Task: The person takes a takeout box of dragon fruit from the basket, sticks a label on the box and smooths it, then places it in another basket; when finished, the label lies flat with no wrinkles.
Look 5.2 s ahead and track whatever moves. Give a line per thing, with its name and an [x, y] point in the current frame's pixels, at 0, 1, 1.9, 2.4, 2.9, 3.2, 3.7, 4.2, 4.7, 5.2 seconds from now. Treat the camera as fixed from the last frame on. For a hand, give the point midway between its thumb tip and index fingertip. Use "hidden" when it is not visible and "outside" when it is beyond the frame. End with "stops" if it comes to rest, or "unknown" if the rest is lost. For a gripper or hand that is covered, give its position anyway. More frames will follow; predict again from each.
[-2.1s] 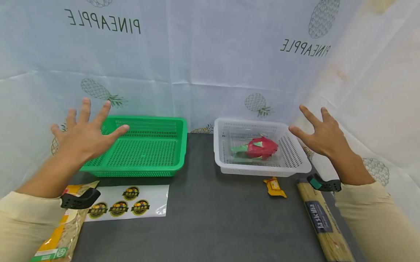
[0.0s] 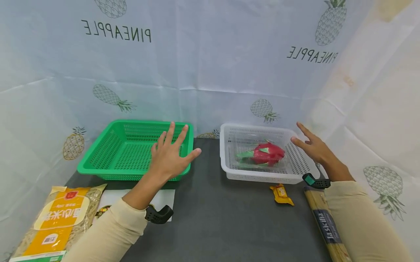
clear plastic takeout box with dragon fruit: [261, 154] [261, 154] [261, 154] [261, 154] [261, 154] [259, 152] [255, 151] stops
left hand: [192, 137] [221, 151] [232, 154] [233, 157] stops
right hand: [298, 130] [290, 138] [284, 142] [281, 145] [278, 149] [276, 149] [273, 147] [275, 141] [276, 140] [279, 141]

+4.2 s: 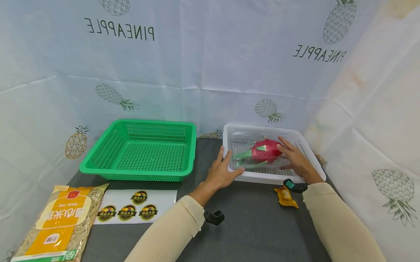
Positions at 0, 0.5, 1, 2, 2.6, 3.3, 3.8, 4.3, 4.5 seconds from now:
clear plastic takeout box with dragon fruit: [258, 150] [259, 149] [260, 150] [267, 145] [272, 141] [270, 145] [264, 150] [257, 158] [252, 160]
right hand: [280, 142] [281, 141] [284, 142] [296, 138] [303, 134] [302, 136] [296, 141] [291, 149] [287, 153]

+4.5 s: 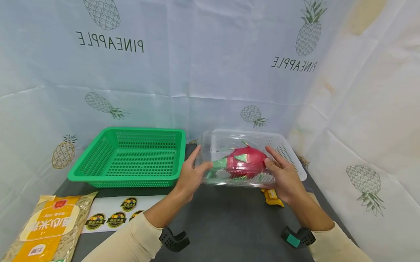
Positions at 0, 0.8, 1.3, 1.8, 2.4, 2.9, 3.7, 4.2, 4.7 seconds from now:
clear plastic takeout box with dragon fruit: [237, 160] [224, 182] [219, 196] [213, 212] [210, 221] stops
left hand: [206, 153] [191, 177] [186, 193] [183, 210] [179, 219] [178, 222] stops
right hand: [268, 153] [256, 175] [253, 190] [247, 207] [242, 215] [241, 217] [248, 205] [248, 197] [241, 191]

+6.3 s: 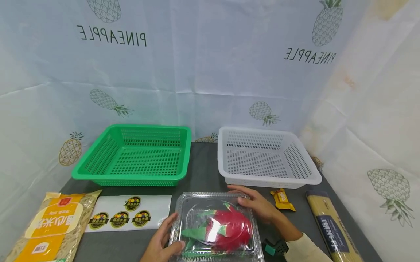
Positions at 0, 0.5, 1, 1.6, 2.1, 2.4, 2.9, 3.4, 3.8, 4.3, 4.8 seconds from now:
left hand: [180, 227] [180, 227] [180, 227] [175, 226] [161, 213] [149, 205] [134, 194] [120, 188] [120, 189] [121, 195] [125, 198]

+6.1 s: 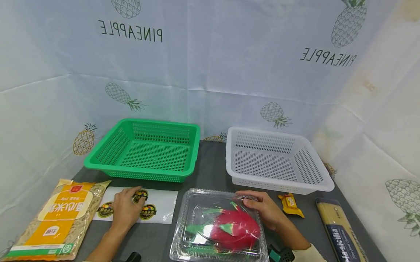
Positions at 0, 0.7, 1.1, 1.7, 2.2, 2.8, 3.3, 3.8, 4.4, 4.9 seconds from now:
round black and gold label sticker: [140, 196] [141, 197] [141, 196] [139, 194] [143, 193] [155, 192] [165, 192] [176, 193] [196, 197] [208, 203]
left hand: [139, 195] [142, 196] [142, 195] [140, 192] [144, 190] [154, 187] [162, 187] [174, 191] [194, 196] [207, 200]

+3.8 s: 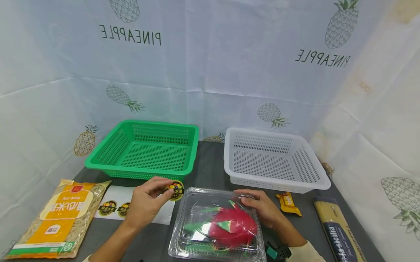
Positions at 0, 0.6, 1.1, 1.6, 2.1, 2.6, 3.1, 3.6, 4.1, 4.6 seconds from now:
round black and gold label sticker: [174, 190] [192, 194] [204, 199] [213, 205] [218, 208] stops
left hand: [173, 189] [192, 193] [205, 198] [214, 203] [219, 207] [220, 208] [220, 209] stops

